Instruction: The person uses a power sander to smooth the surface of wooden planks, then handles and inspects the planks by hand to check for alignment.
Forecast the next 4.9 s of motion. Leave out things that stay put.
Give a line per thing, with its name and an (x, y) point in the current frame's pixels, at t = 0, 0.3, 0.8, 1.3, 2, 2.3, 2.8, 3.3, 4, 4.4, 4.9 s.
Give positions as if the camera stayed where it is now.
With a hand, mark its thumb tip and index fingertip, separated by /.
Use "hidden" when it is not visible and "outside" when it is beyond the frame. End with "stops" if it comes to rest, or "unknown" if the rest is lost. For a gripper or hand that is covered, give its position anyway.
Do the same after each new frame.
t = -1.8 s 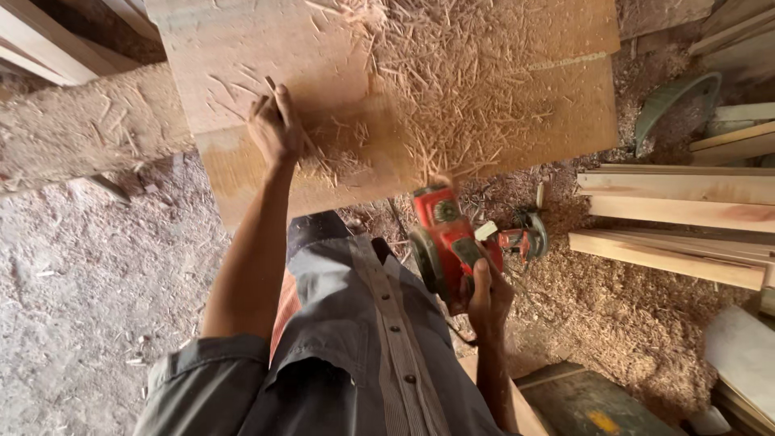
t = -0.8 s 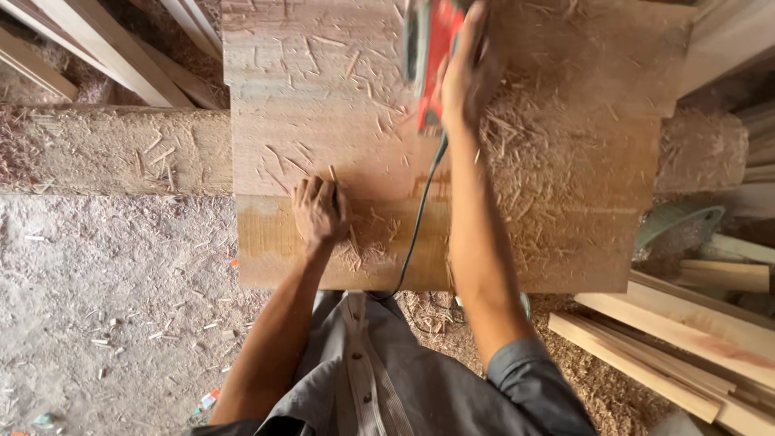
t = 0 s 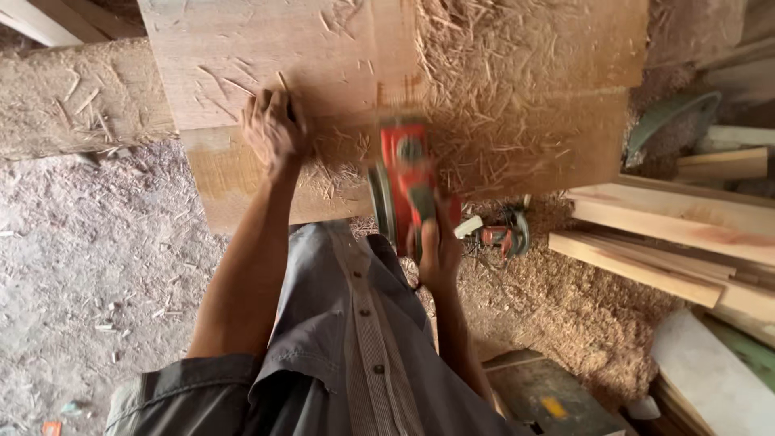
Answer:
red electric hand planer: (414, 190) (417, 237) (382, 26) outside (393, 148) (406, 230) (396, 106) outside (410, 255) (415, 180) outside
thin wooden stick: (299, 119) (301, 121) (301, 128) (310, 126) (289, 116) (290, 118) (292, 107) (306, 123) (264, 108) (294, 113) (312, 115)
left hand: (291, 91)/(289, 107) (293, 91)/(290, 110) (299, 103)/(290, 110) (309, 97)/(303, 109) (282, 92)/(281, 108) (283, 89)/(281, 107) (290, 88)/(285, 94) (298, 99)/(295, 103) (254, 87)/(256, 95) (289, 90)/(278, 94) (305, 92)/(295, 94)
right hand: (432, 222)/(428, 192) (439, 268)/(436, 241) (413, 15)/(393, 47) outside (402, 183)/(410, 145) (419, 263)/(425, 233) (408, 119)/(413, 93) outside (426, 290)/(434, 263) (427, 201)/(433, 174) outside

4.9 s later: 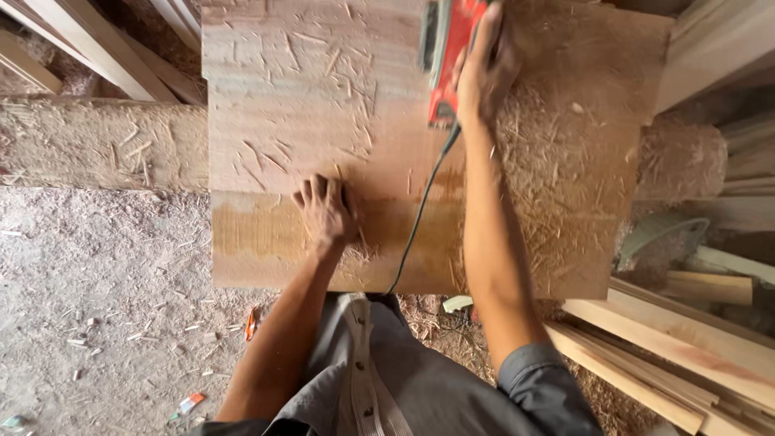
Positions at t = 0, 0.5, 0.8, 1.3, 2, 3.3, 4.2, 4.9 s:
red electric hand planer: (460, 51) (441, 153) (439, 300) (446, 247) (449, 49) (438, 68) (393, 313) (435, 330)
thin wooden stick: (351, 207) (343, 211) (339, 208) (340, 204) (354, 214) (340, 202) (280, 216) (383, 275)
left hand: (348, 187)/(338, 185) (342, 189)/(330, 183) (340, 187)/(327, 190) (342, 187)/(329, 189) (352, 190)/(342, 190) (342, 183)/(330, 180) (278, 192)/(280, 202) (384, 274)/(384, 273)
right hand: (492, 18)/(474, 23) (465, 166)/(450, 158) (454, 338)/(458, 305) (463, 274)/(463, 239) (482, 9)/(463, 1) (464, 38)/(441, 56) (403, 337)/(412, 307) (364, 356)/(386, 318)

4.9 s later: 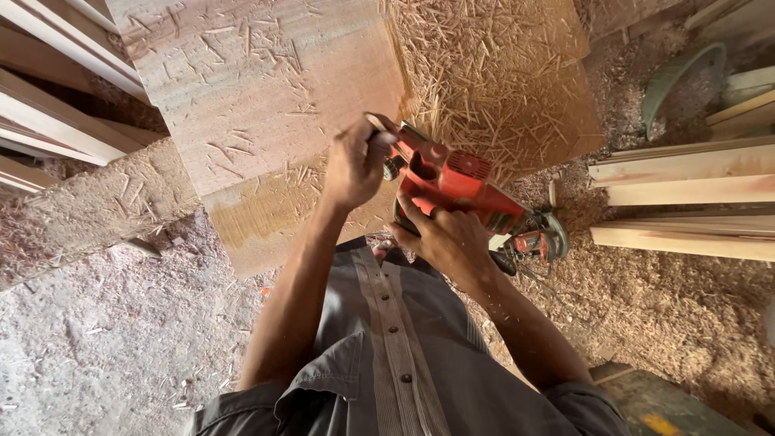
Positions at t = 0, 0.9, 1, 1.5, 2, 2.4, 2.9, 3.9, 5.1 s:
red electric hand planer: (451, 188) (471, 197) (480, 199) (505, 241) (516, 246) (485, 110) outside (500, 172) (449, 20)
thin wooden stick: (385, 131) (412, 80) (456, 109) (374, 95) (360, 137) (375, 119) (389, 131) (382, 123) (390, 125)
left hand: (385, 127)/(386, 132) (441, 94)/(435, 86) (481, 120)/(472, 114) (357, 83)/(359, 97) (355, 102)/(355, 125) (373, 90)/(368, 110) (386, 108)/(385, 114) (373, 96)/(371, 108) (382, 100)/(378, 101)
right hand: (392, 230)/(403, 193) (418, 235)/(433, 194) (422, 238)/(437, 196) (499, 266)/(503, 240) (541, 262)/(533, 243) (504, 115)/(491, 105) outside (524, 190)/(508, 170) (471, 14)/(452, 16)

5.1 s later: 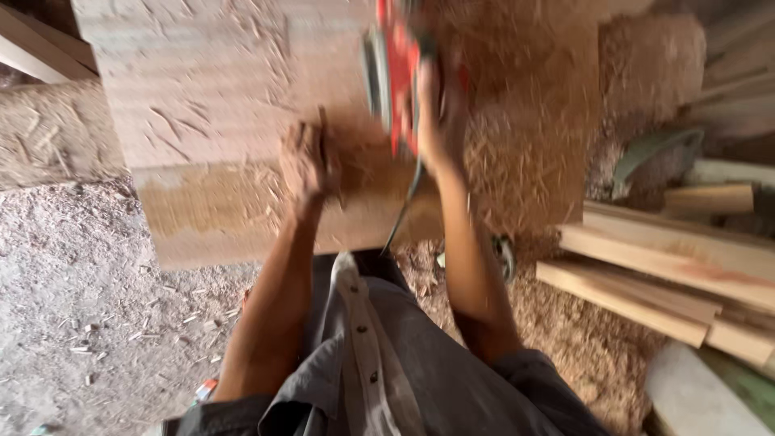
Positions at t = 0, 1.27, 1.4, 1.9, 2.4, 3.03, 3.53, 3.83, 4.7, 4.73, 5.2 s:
red electric hand planer: (406, 73) hidden hidden (379, 163) (440, 250) (453, 257) (471, 255) (471, 282) (448, 16) (446, 1) (459, 9)
thin wooden stick: (331, 155) (322, 146) (324, 150) (269, 117) (391, 185) (392, 168) (285, 88) (339, 128) (365, 143) (366, 145) (369, 161)
left hand: (325, 126)/(321, 124) (325, 119)/(319, 124) (324, 120)/(319, 126) (268, 99)/(274, 110) (380, 160)/(382, 168) (396, 164)/(398, 177) (278, 76)/(303, 89) (338, 110)/(338, 117) (368, 125)/(360, 128) (369, 128)/(361, 130) (372, 139)/(362, 139)

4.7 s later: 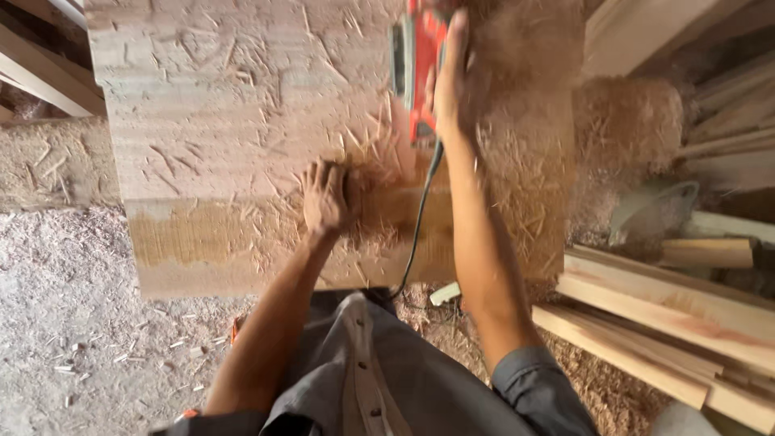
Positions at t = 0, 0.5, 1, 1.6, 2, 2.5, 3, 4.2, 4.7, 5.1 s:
red electric hand planer: (426, 61) (435, 72) (452, 312) (427, 97) (421, 24) (404, 4) (420, 148) (394, 11) outside (391, 167)
thin wooden stick: (349, 188) (351, 203) (343, 170) (348, 191) (355, 194) (350, 190) (338, 200) (339, 182) (330, 185) (319, 179)
left hand: (352, 172)/(346, 172) (354, 183)/(347, 181) (349, 154)/(343, 163) (353, 174)/(346, 172) (359, 177)/(355, 174) (355, 173)/(351, 172) (346, 183)/(329, 173) (339, 165)/(333, 164) (333, 166)/(330, 170) (319, 162)/(318, 167)
right hand: (461, 28)/(443, 60) (461, 55)/(445, 42) (477, 350)/(472, 315) (462, 79)/(437, 92) outside outside (432, 172)/(428, 152) outside outside (409, 183)/(400, 150)

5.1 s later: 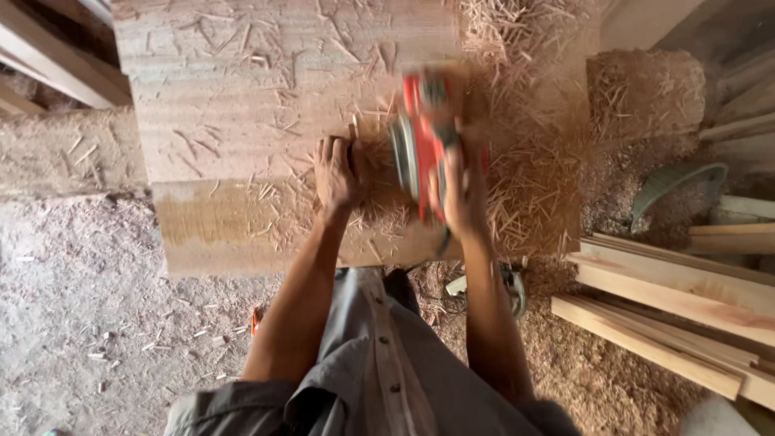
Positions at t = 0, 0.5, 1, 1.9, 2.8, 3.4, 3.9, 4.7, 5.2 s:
red electric hand planer: (436, 143) (472, 327) (451, 270) (476, 20) (481, 175) (480, 300) (480, 125) (468, 30) (469, 35)
thin wooden stick: (355, 160) (368, 156) (350, 139) hidden (369, 192) (371, 180) (373, 190) stops
left hand: (357, 143)/(354, 149) (364, 146)/(357, 140) (340, 152)/(336, 121) (361, 189)/(350, 159) (372, 188)/(354, 169) (365, 165)/(354, 168) (371, 179)/(364, 174) (377, 174)/(367, 178) (381, 177)/(367, 167)
right hand: (455, 157)/(443, 128) (504, 348)/(490, 336) (475, 286)/(468, 266) (522, 3)/(510, 8) (510, 187)/(494, 175) (505, 336)/(493, 303) (521, 104)/(490, 115) outside/(491, 3) outside/(489, 7)

